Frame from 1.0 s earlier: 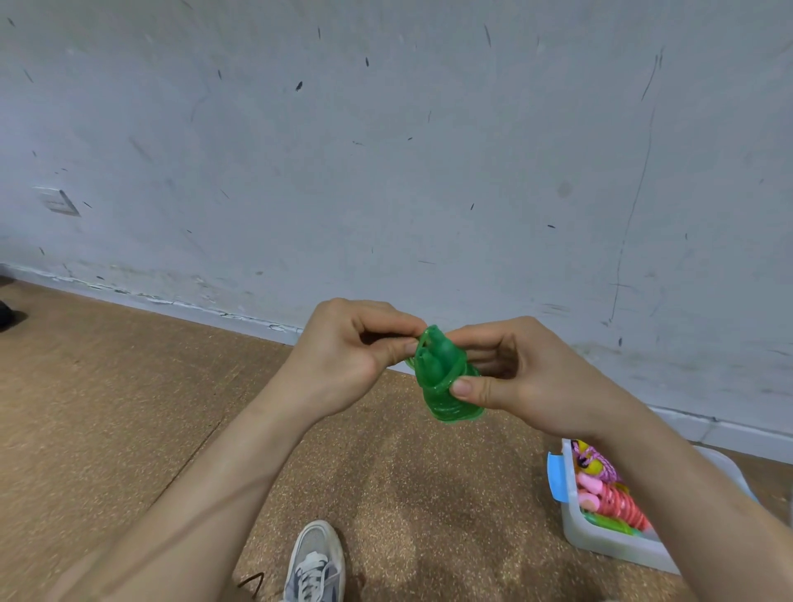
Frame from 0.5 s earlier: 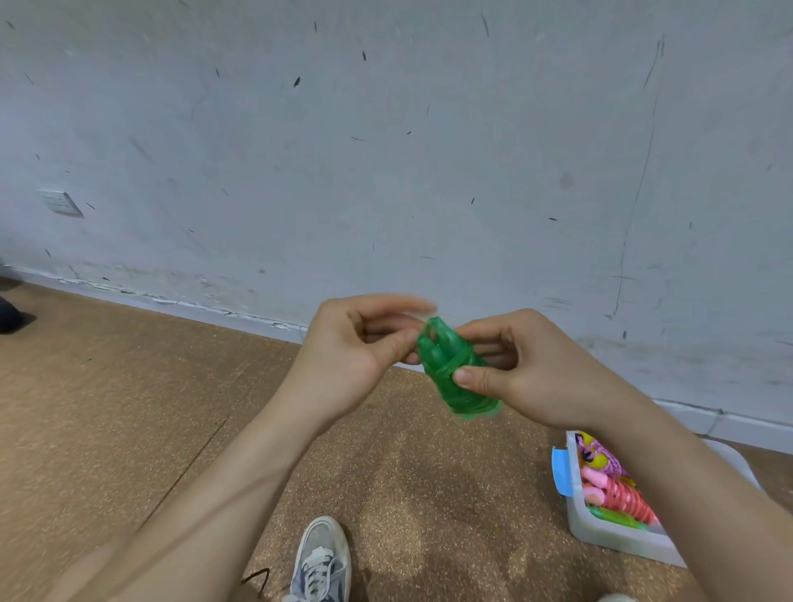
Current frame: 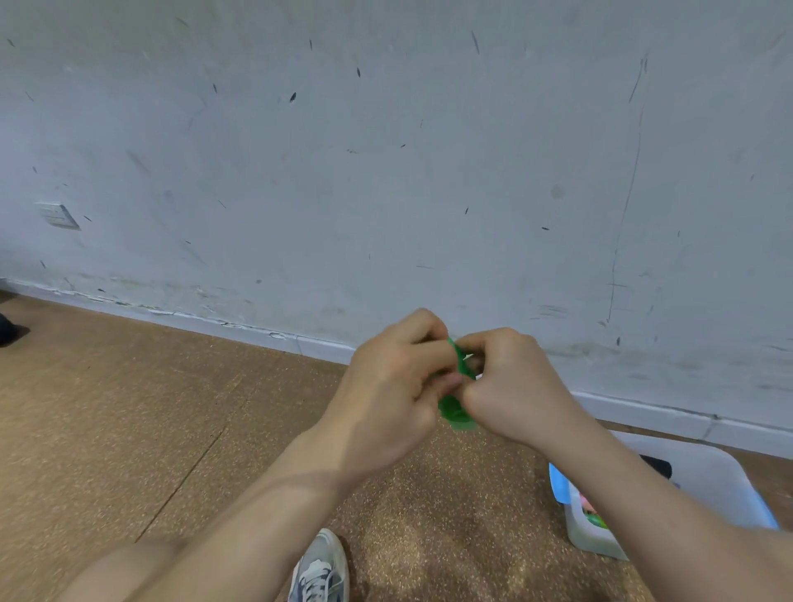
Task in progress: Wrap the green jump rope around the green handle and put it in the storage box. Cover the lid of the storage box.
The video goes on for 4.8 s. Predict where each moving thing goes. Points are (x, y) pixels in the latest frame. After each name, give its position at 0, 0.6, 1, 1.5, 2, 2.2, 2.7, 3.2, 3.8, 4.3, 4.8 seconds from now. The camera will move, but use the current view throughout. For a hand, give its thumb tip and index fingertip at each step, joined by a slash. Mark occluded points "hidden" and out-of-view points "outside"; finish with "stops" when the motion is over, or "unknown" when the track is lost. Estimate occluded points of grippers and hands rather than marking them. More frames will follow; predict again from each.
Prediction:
green jump rope with green handles: (457, 391) (508, 339) (771, 399) (728, 498) (711, 540) (716, 545) (704, 532) (704, 532) hidden hidden hidden
translucent box lid with blue handle: hidden outside outside outside outside outside outside outside (756, 473) (656, 493) (660, 496)
left hand: (452, 373)/(447, 379) (501, 341)/(478, 278) (766, 406)/(750, 370) (734, 499)/(724, 480) (719, 529)/(701, 505) (711, 522)/(718, 514) outside outside (640, 427)/(649, 440) (584, 468)/(582, 485) (584, 466)/(570, 468)
right hand: (453, 382)/(459, 386) (510, 346)/(487, 305) outside/(783, 392) (769, 523)/(756, 492) (768, 551)/(769, 524) (769, 540)/(764, 523) outside outside outside (780, 548)/(775, 522) (766, 529)/(774, 527)

